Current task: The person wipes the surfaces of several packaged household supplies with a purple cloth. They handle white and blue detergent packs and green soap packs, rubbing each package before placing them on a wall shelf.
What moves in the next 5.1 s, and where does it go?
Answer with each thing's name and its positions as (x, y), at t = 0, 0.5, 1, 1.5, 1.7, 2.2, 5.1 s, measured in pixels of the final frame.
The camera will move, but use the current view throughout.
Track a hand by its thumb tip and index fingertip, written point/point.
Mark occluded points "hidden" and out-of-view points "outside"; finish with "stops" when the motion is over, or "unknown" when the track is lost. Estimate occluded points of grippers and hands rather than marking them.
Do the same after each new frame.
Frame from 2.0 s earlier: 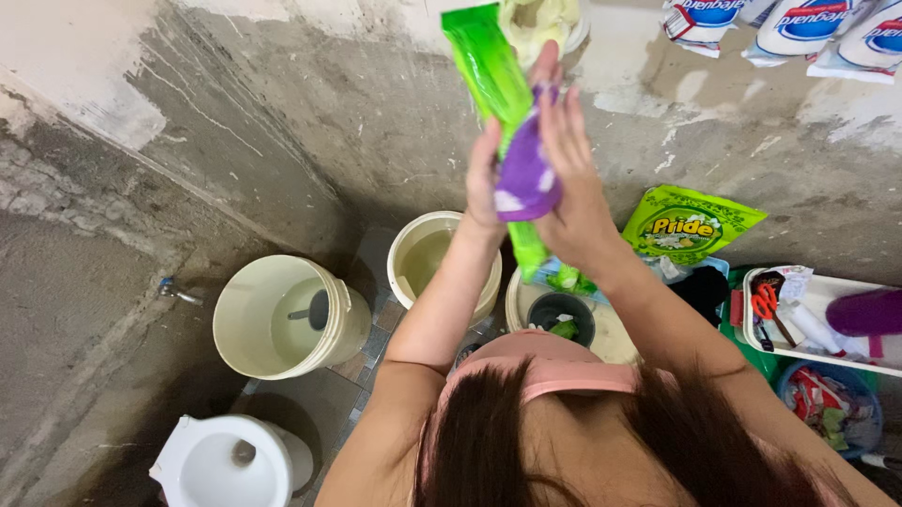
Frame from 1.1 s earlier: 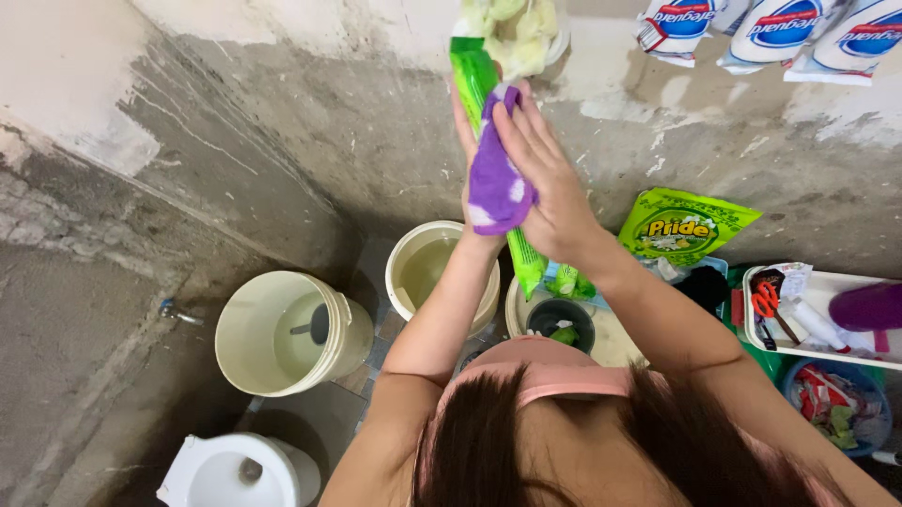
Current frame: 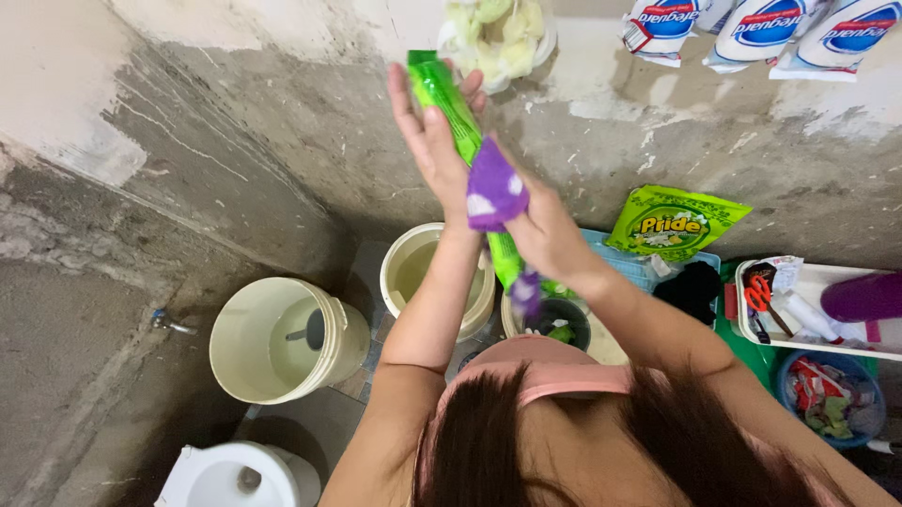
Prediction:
purple cloth with white hearts: (498, 194) (550, 171) (551, 208) (552, 212) (533, 230) (557, 192) hidden
short green soap pack strip: (465, 141) (507, 138) (509, 124) (518, 104) (520, 102) (533, 107) hidden
left hand: (434, 111)/(401, 66) (507, 81)/(465, 37) (519, 95)/(454, 39) (483, 33)/(472, 8) (480, 32)/(475, 13) (530, 93)/(504, 56) unknown
right hand: (494, 203)/(494, 132) (536, 174)/(522, 156) (533, 211)/(525, 164) (544, 201)/(547, 177) (524, 236)/(549, 176) (554, 185)/(573, 154) unknown

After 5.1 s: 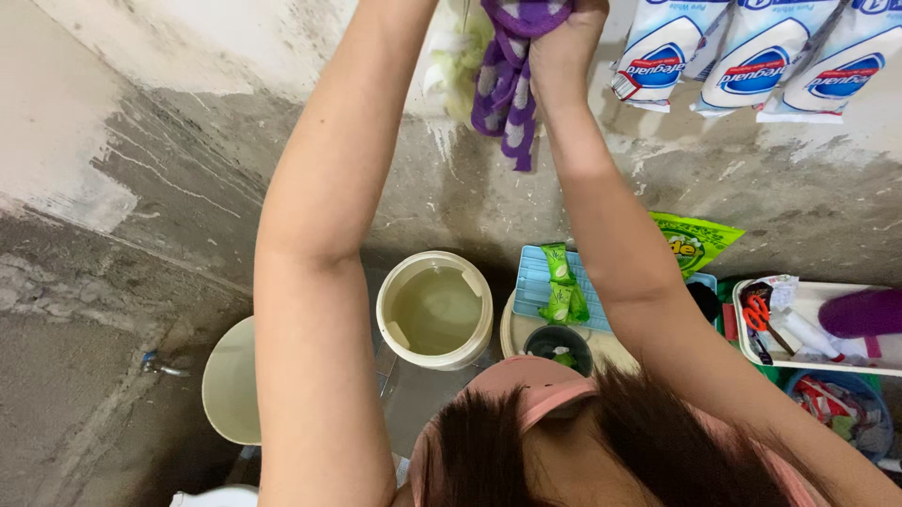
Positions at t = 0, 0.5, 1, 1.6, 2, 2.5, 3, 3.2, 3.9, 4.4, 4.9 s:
purple cloth with white hearts: hidden (520, 115) (579, 235) (579, 253) (661, 277) (693, 313) (697, 316) (708, 297) (600, 346) (534, 365) (536, 337)
long green soap pack strip: (562, 286) (562, 286) (562, 286) (562, 286) (562, 286) (562, 286) (599, 279) (620, 293) (604, 411) outside outside

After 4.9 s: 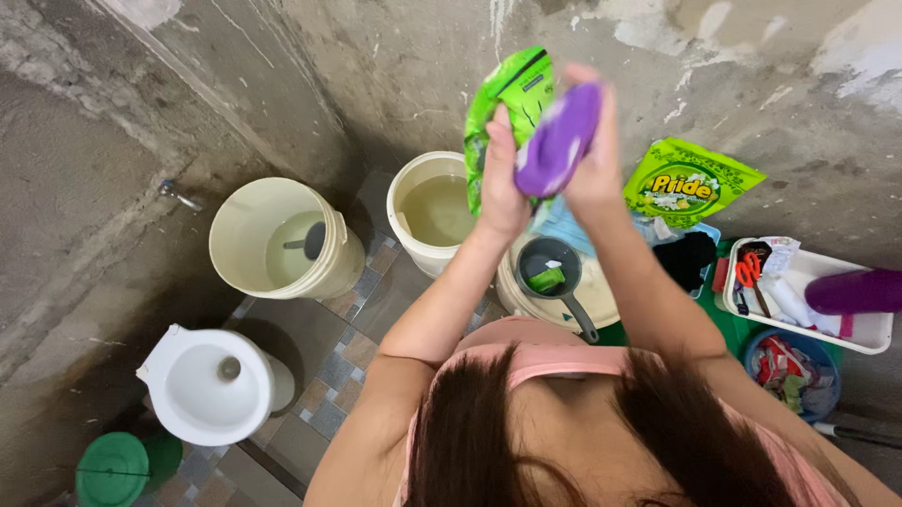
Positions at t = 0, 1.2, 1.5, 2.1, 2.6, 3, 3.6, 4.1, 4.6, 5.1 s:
purple cloth with white hearts: (560, 138) (568, 191) (563, 195) (558, 168) (598, 71) (549, 109) (553, 127) (624, 66) (551, 149) (600, 87)
long green soap pack strip: (510, 106) (521, 115) (460, 157) (458, 112) (514, 137) hidden (524, 143) (548, 106) (571, 110) (582, 94)
left hand: (496, 131)/(533, 87) (538, 157)/(519, 129) (535, 164)/(527, 91) (522, 143)/(523, 128) (555, 177)/(557, 153) (558, 183)/(560, 159) (548, 154)/(552, 135) (554, 166)/(542, 139) (555, 186)/(541, 119) (547, 184)/(520, 111)
right hand: (542, 130)/(579, 78) (590, 120)/(569, 95) (577, 120)/(546, 106) (575, 122)/(631, 34) (595, 56)/(605, 11) (560, 114)/(647, 1) (553, 122)/(560, 81) (624, 61)/(599, 41) (544, 152)/(554, 121) (586, 93)/(588, 61)

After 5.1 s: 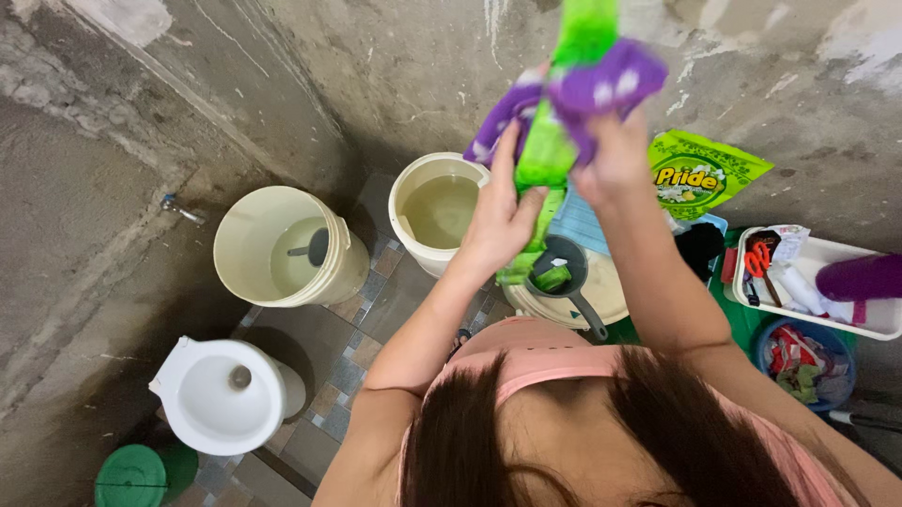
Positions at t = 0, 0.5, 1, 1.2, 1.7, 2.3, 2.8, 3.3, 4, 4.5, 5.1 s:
purple cloth with white hearts: (592, 90) (561, 129) (552, 171) (587, 139) (595, 174) (554, 108) (541, 156) (572, 70) (546, 169) (534, 213) (564, 151)
long green soap pack strip: (550, 141) (554, 171) (550, 167) (562, 183) (563, 163) (559, 167) (534, 134) (537, 153) (511, 98) (500, 117) (523, 166)
left hand: (542, 190)/(512, 117) (554, 204)/(524, 123) (555, 194)/(525, 124) (569, 210)/(542, 129) (540, 175)/(543, 117) (546, 170)/(555, 144) (478, 141)/(538, 121) (523, 117)/(539, 99) (512, 119)/(512, 65) (482, 87)/(476, 44) (498, 106)/(523, 65)
right hand: (577, 97)/(579, 65) (568, 105)/(572, 92) (569, 139)/(570, 98) (605, 97)/(593, 84) (581, 140)/(557, 94) (558, 89)/(569, 68) (510, 170)/(571, 48) (560, 68)/(561, 37) (529, 133)/(558, 78) (520, 183)/(545, 119) (543, 146)/(586, 70)

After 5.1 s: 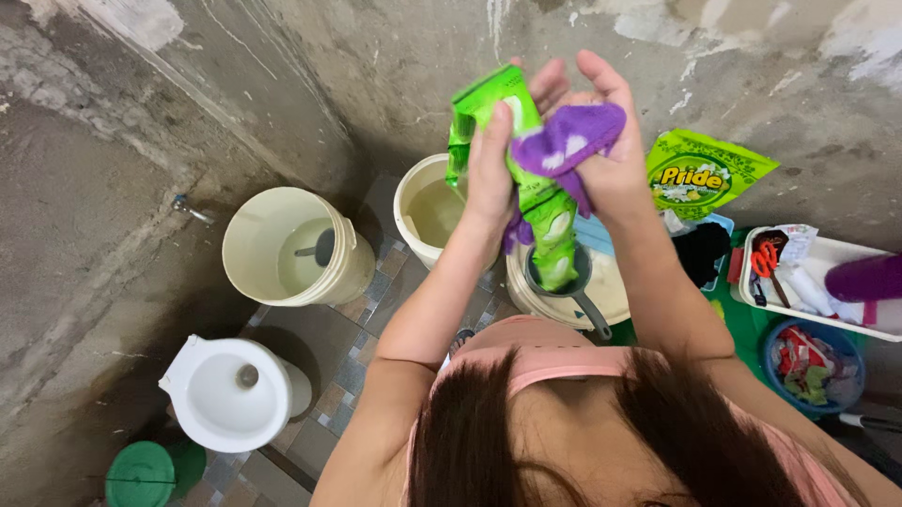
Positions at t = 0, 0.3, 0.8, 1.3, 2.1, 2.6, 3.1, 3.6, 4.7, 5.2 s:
purple cloth with white hearts: (567, 146) (544, 169) (517, 223) (535, 259) (672, 115) (674, 32) (664, 42) (648, 108) (617, 97) (545, 136)
long green soap pack strip: (524, 162) (512, 123) (498, 122) (466, 124) (557, 136) (591, 119) (605, 116) (605, 109) (576, 187) (535, 131)
left hand: (499, 102)/(525, 61) (490, 80)/(508, 39) outside/(482, 4) unknown
right hand: (545, 142)/(587, 65) (520, 170)/(563, 100) (508, 204)/(504, 183) (528, 265)/(519, 218) (654, 100)/(711, 43) (707, 6)/outside (684, 12)/outside (613, 76)/outside (603, 57)/outside (543, 145)/(578, 71)

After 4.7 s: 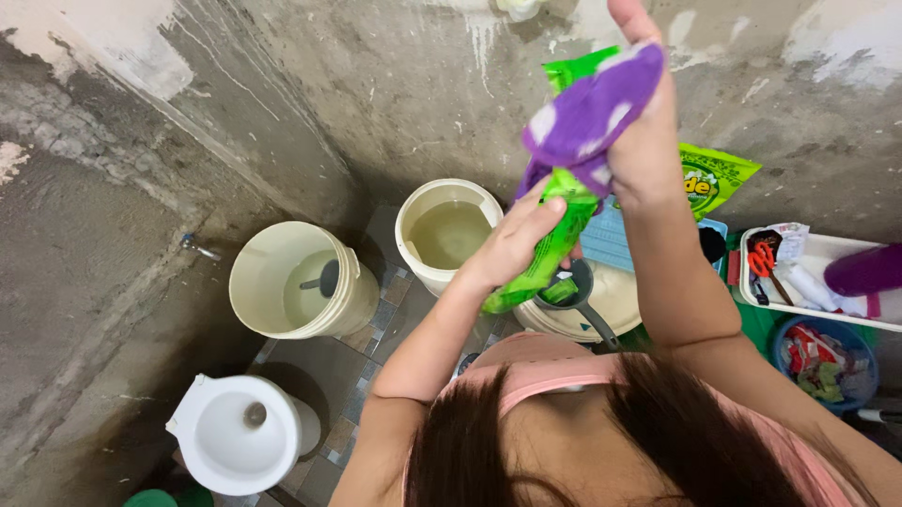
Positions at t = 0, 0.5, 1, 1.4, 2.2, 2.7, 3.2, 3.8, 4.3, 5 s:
purple cloth with white hearts: (592, 120) (528, 159) (529, 199) (592, 188) (522, 172) (521, 228) (529, 259) (529, 171) (529, 228) (537, 261)
long green soap pack strip: (561, 204) (519, 155) (498, 143) (502, 168) (499, 100) (498, 133) (486, 131) (487, 110) (493, 112) (487, 142)
left hand: (558, 198)/(584, 197) (515, 164)/(520, 130) (456, 117)/(501, 96) (449, 120)/(497, 91) (479, 123)/(530, 105) (433, 49)/(502, 39) (368, 34)/(427, 11) (486, 126)/(541, 108) (511, 103)/(548, 88) (406, 49)/(452, 32)
right hand: (575, 85)/(613, 12) (528, 167)/(554, 99) (505, 216)/(511, 178) (590, 172)/(585, 142) (512, 144)/(548, 72) (504, 214)/(514, 164) (512, 239)/(507, 194) (505, 168)/(546, 95) (507, 221)/(525, 164) (517, 253)/(518, 196)

